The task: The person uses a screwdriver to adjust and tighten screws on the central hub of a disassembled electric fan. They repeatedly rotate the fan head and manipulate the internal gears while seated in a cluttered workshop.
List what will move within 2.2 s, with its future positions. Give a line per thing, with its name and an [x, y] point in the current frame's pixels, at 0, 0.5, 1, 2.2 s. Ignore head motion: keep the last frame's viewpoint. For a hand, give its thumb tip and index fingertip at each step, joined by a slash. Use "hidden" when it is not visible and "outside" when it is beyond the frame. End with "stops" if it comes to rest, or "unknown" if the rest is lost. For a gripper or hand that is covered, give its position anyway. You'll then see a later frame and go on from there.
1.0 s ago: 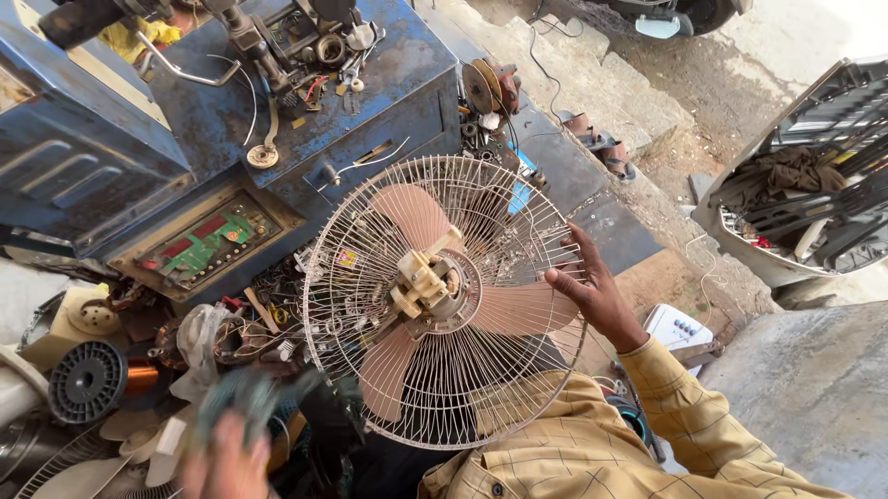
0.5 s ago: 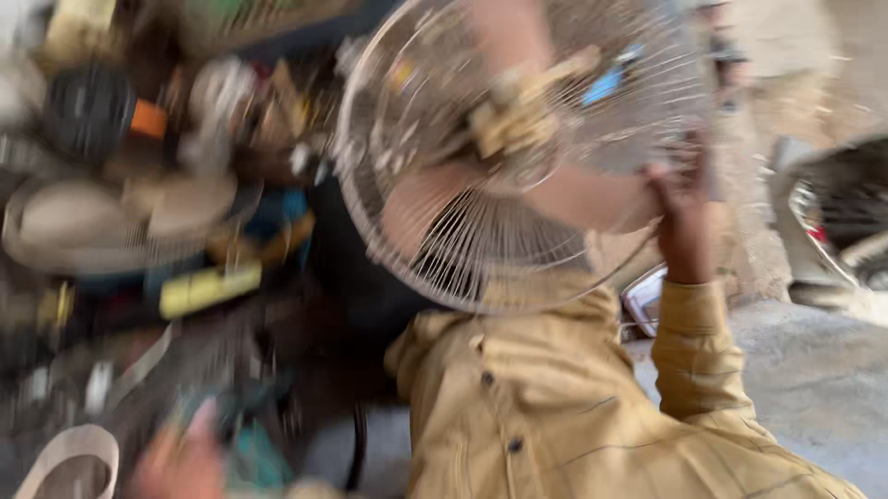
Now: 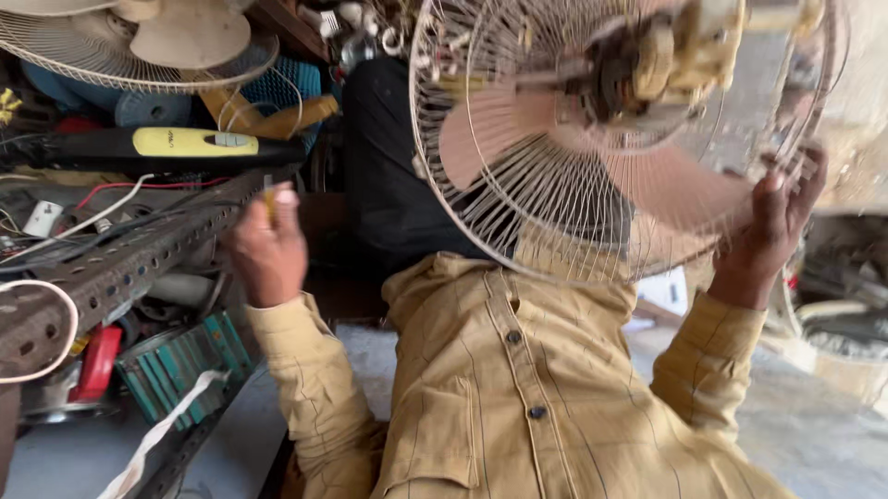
electric fan head with wire cage and pink blades: [624, 97] [635, 101] [622, 106] [614, 121]
small yellow screwdriver: [269, 202] [394, 143] [388, 148] [402, 102]
left hand: [284, 192]/[284, 188] [416, 134]/[403, 105] [421, 141]/[416, 119] [436, 105]/[438, 83]
right hand: [772, 176]/[811, 145] [785, 182]/[824, 148] [781, 182]/[823, 147] [859, 166]/[820, 124]

